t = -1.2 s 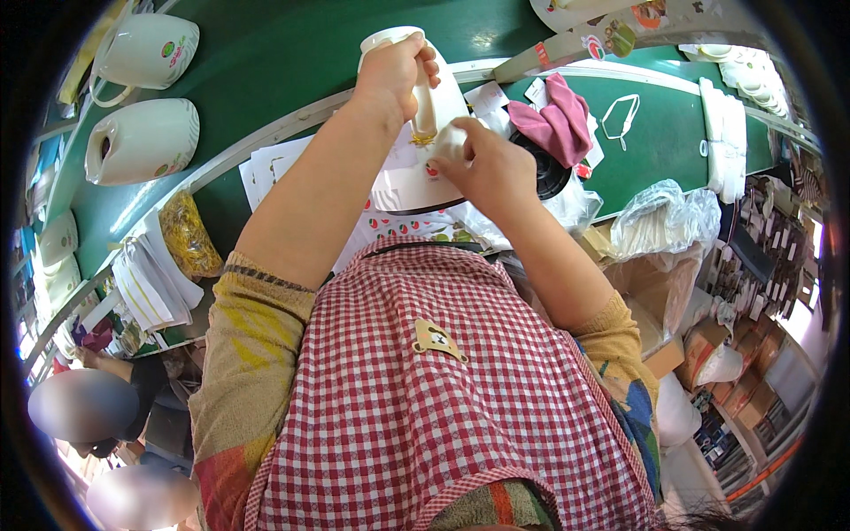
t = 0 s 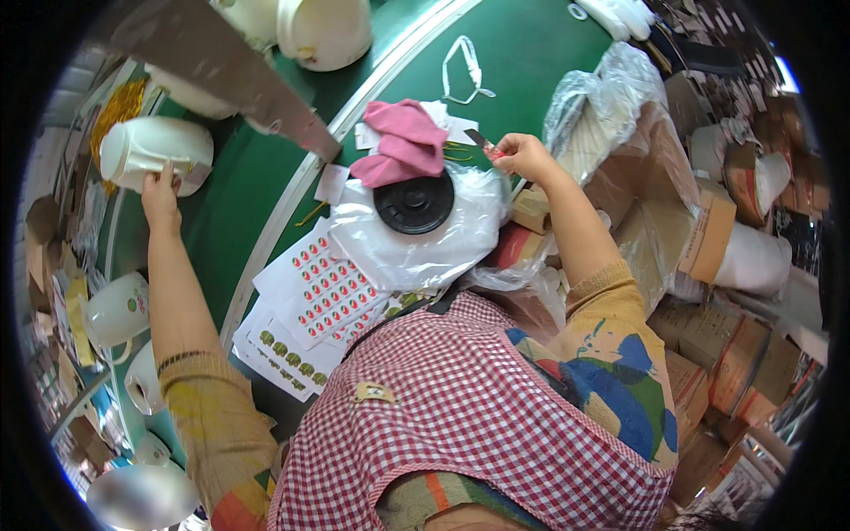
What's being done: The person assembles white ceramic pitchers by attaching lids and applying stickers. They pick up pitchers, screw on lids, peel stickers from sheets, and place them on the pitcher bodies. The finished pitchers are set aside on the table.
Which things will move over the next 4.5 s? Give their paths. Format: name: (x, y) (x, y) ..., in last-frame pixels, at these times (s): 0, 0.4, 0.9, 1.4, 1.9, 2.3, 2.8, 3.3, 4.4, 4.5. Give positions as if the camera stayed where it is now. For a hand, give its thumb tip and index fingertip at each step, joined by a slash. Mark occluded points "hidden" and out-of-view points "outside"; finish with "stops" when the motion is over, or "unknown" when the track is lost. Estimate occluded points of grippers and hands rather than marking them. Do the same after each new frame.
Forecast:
small red-handled knife: (486, 146) (538, 178) (621, 392) (643, 438) (647, 454) (690, 426) (691, 448) (691, 439) stops
left hand: (166, 162)/(164, 160) (277, 299)/(276, 292) (421, 281)/(426, 273) (585, 390)/(592, 389) (546, 329)/(551, 330) (632, 289)/(632, 284) (707, 354)/(707, 353) (694, 387)/(700, 388) stops
right hand: (493, 160)/(499, 156) (499, 200)/(490, 184) (586, 369)/(580, 363) (615, 422)/(611, 418) (621, 445)/(618, 443) (668, 420)/(667, 419) (679, 446)/(678, 445) (680, 441)/(679, 440) (674, 439)/(671, 440) (673, 438)/(669, 439)

